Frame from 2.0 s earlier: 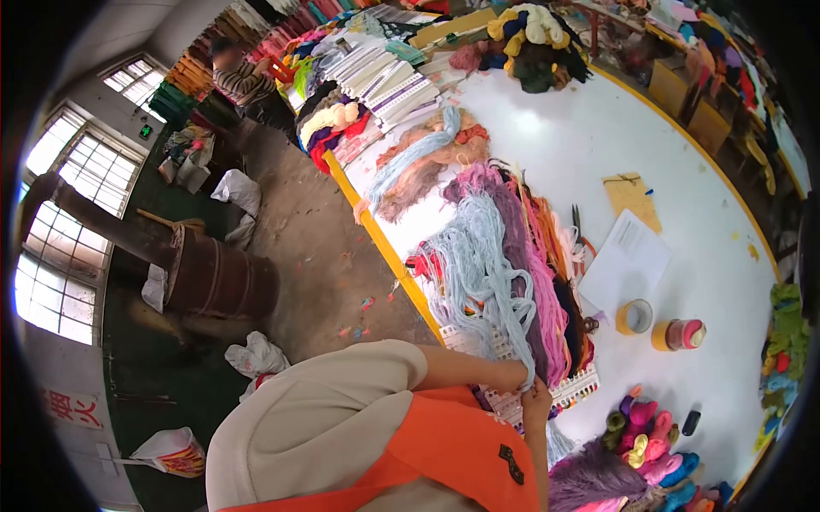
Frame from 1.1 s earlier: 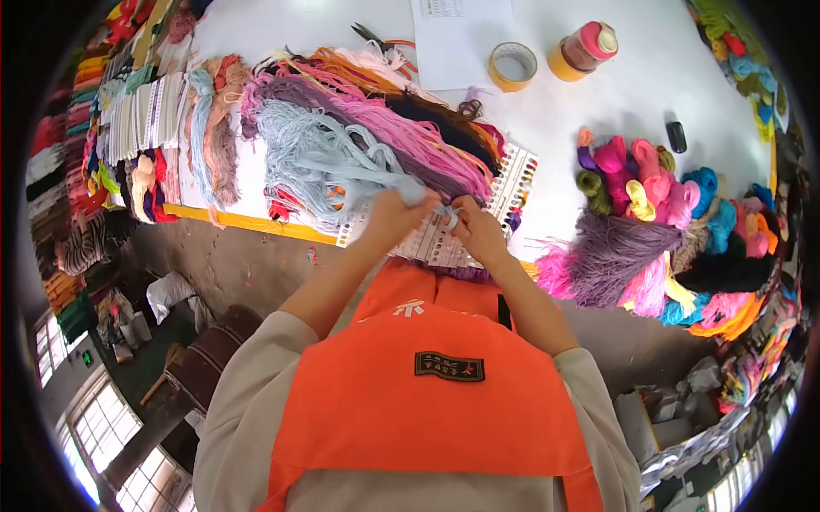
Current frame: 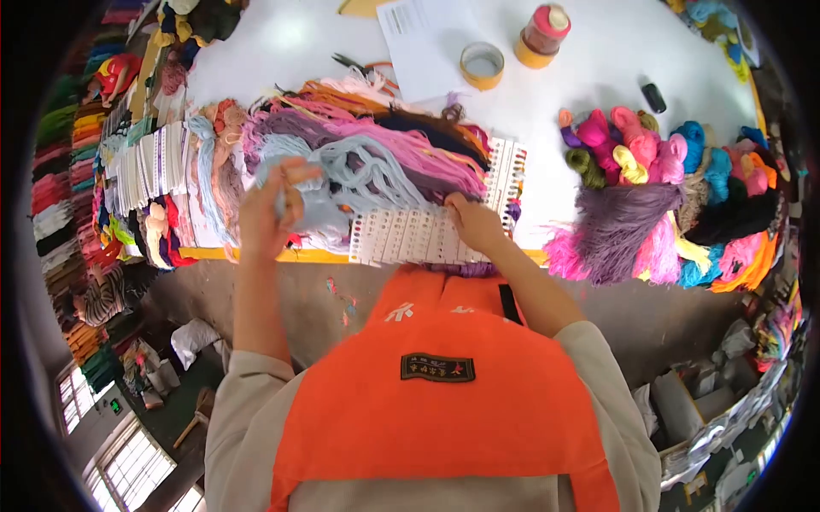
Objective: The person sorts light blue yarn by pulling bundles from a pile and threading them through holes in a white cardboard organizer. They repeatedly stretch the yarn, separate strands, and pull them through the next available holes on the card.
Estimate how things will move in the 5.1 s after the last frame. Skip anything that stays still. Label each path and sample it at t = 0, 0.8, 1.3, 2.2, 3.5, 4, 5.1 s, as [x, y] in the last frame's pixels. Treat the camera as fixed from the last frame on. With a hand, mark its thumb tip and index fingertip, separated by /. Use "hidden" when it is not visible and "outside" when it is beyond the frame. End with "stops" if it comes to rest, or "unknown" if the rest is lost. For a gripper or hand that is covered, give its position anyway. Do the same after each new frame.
light blue yarn bundle: [327, 186] [255, 280] [307, 347] [265, 339] [303, 345] [296, 354] [297, 352]
left hand: [274, 166]/[301, 161] [315, 299]/[344, 277] [386, 358]/[451, 327] [354, 371]/[385, 351] [404, 377]/[420, 358] [359, 383]/[420, 376] [361, 374]/[418, 363]
right hand: [453, 210]/[453, 203] [376, 310]/[391, 308] [430, 358]/[425, 341] [411, 369]/[405, 369] [429, 383]/[425, 377] [410, 377]/[411, 356] [433, 379]/[425, 358]

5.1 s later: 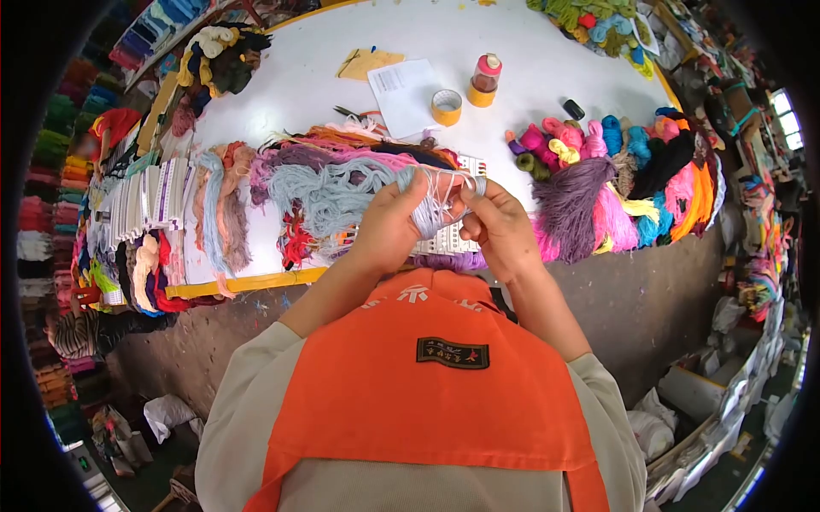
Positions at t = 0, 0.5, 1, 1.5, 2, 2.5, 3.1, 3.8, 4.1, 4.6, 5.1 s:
light blue yarn bundle: [359, 192] [358, 191] [359, 194] [368, 190] [343, 189] [298, 178] [362, 172] [367, 183] stops
left hand: [420, 171]/[454, 178] [429, 178]/[453, 178] [445, 186]/[469, 181] [318, 150]/[330, 156] [135, 174]/[135, 168] [316, 201]/[333, 173] [444, 227]/[444, 237] [442, 203]/[440, 211] [443, 204]/[443, 210] [441, 203]/[437, 210] [428, 197]/[422, 204]
right hand: [466, 197]/[456, 188] [464, 200]/[457, 192] [454, 209]/[452, 201] [498, 219]/[495, 229] [653, 236]/[653, 242] [462, 242]/[458, 244] [532, 184]/[530, 182] [452, 201]/[453, 203] stops

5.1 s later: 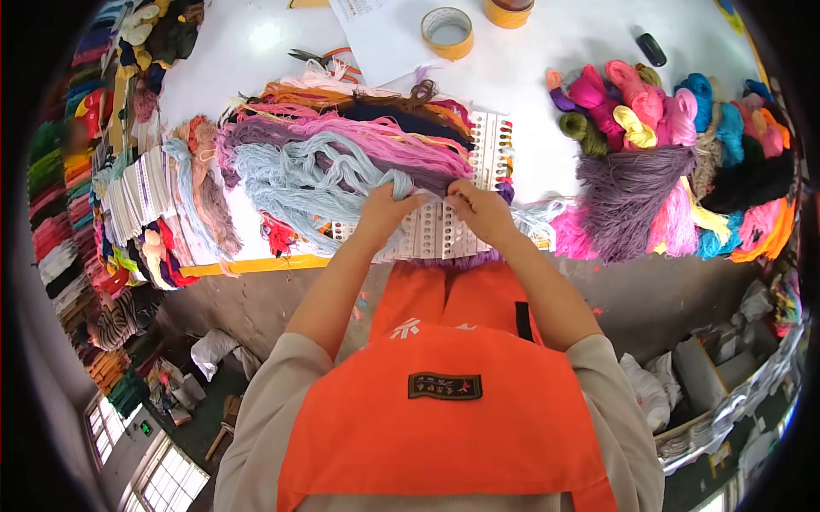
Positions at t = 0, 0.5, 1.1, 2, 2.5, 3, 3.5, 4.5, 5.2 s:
light blue yarn bundle: [320, 182] [322, 183] [320, 187] [303, 182] [223, 271] [187, 331] [182, 342] [189, 340] [196, 327]
left hand: [418, 194]/[412, 199] [430, 201]/[435, 204] [436, 199]/[438, 200] [311, 190]/[332, 192] [262, 287]/[318, 256] [230, 348]/[261, 329] [237, 365]/[261, 351] [242, 352]/[268, 328] [252, 330]/[280, 308]
right hand: [453, 199]/[456, 194] [449, 208]/[455, 191] [444, 211]/[453, 193] [450, 197]/[453, 191] [322, 292]/[327, 279] [281, 358]/[278, 345] [273, 367]/[283, 374] [286, 368]/[285, 359] [300, 354]/[290, 340]

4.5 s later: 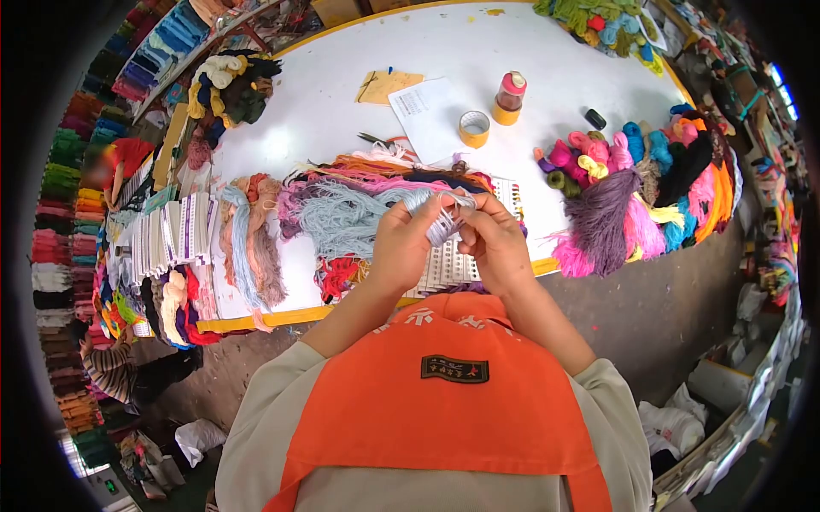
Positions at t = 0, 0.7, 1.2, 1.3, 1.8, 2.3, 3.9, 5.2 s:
light blue yarn bundle: [363, 218] [365, 217] [367, 219] [366, 220] [367, 220] [370, 218] [388, 208] [416, 206]
left hand: [436, 201]/[453, 193] [434, 203]/[450, 196] [438, 204]/[462, 199] [436, 205]/[459, 198] [438, 204]/[458, 203] [441, 205]/[464, 202] [390, 211]/[394, 204] [473, 217]/[472, 227]
right hand: [466, 209]/[464, 207] [470, 208]/[461, 205] [455, 226]/[451, 219] [458, 224]/[454, 216] [464, 215]/[461, 210] [461, 220]/[455, 208] [568, 224]/[562, 225] [505, 223]/[504, 225]

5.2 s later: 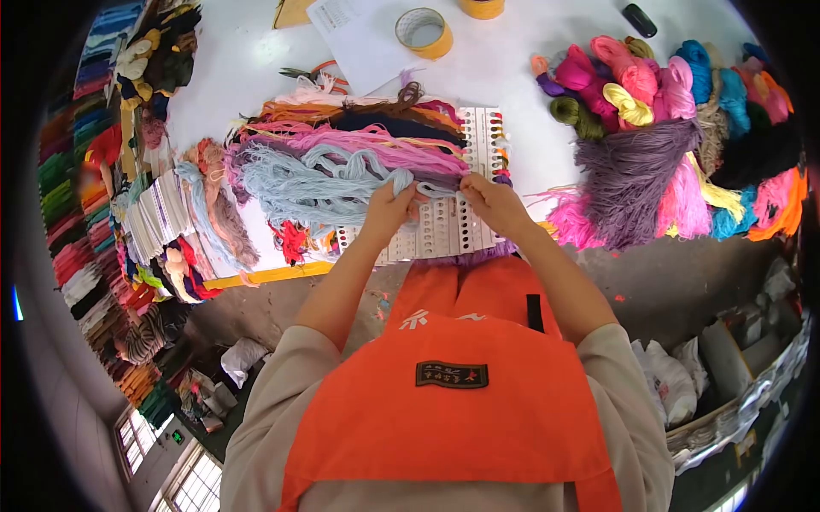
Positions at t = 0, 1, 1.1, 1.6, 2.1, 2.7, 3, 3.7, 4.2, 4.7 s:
light blue yarn bundle: [331, 186] [328, 188] [321, 191] [327, 186] [318, 186] [230, 265] [202, 299] [191, 314] stops
left hand: [418, 185]/[419, 195] [285, 184]/[296, 180] [264, 183]/[274, 176] [448, 198]/[441, 197] [369, 197]/[380, 207] [262, 272]/[324, 236] [233, 303]/[278, 274] [210, 309]/[256, 300] [208, 315]/[250, 300] [214, 321]/[240, 310]
right hand: [467, 191]/[468, 190] [464, 200]/[464, 184] [462, 200]/[464, 184] [458, 199]/[465, 186] [462, 189]/[464, 186] [319, 282]/[322, 277] [275, 314]/[281, 312] [254, 328]/[258, 327] [253, 332]/[259, 330] [250, 329]/[253, 320]

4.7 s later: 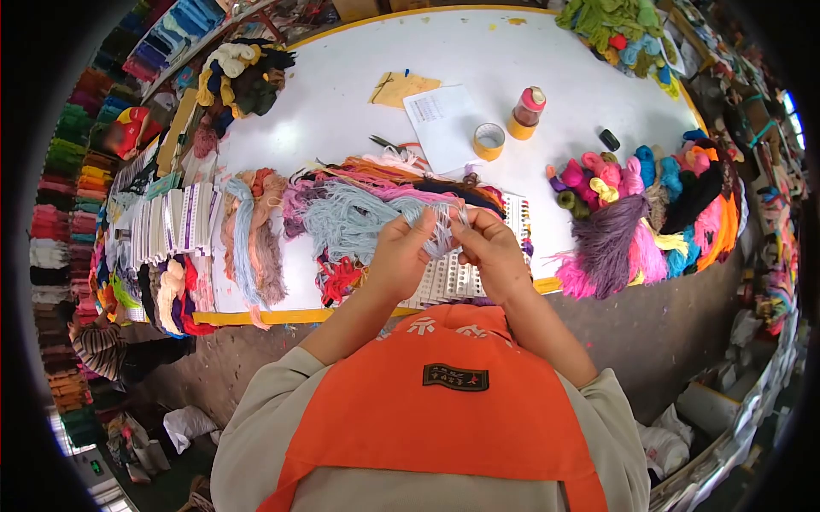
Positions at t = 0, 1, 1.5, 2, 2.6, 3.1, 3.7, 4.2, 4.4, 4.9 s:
light blue yarn bundle: [365, 221] [370, 221] [373, 224] [373, 226] [368, 231] [372, 240] [393, 233] [393, 224] [402, 221] [440, 225]
left hand: [430, 211]/[450, 213] [442, 215]/[456, 214] [444, 216]/[466, 213] [448, 219]/[462, 216] [448, 220]/[462, 220] [444, 229]/[452, 225] [202, 179]/[203, 174] [284, 186]/[295, 167] [488, 254]/[497, 237] [526, 279]/[524, 288]
right hand: [459, 224]/[455, 224] [459, 223]/[456, 218] [459, 234]/[455, 230] [470, 228]/[463, 225] [459, 238]/[457, 229] [476, 239]/[471, 241] [639, 298]/[638, 302] [618, 280]/[617, 288] [525, 273]/[531, 280] [557, 249]/[552, 255]

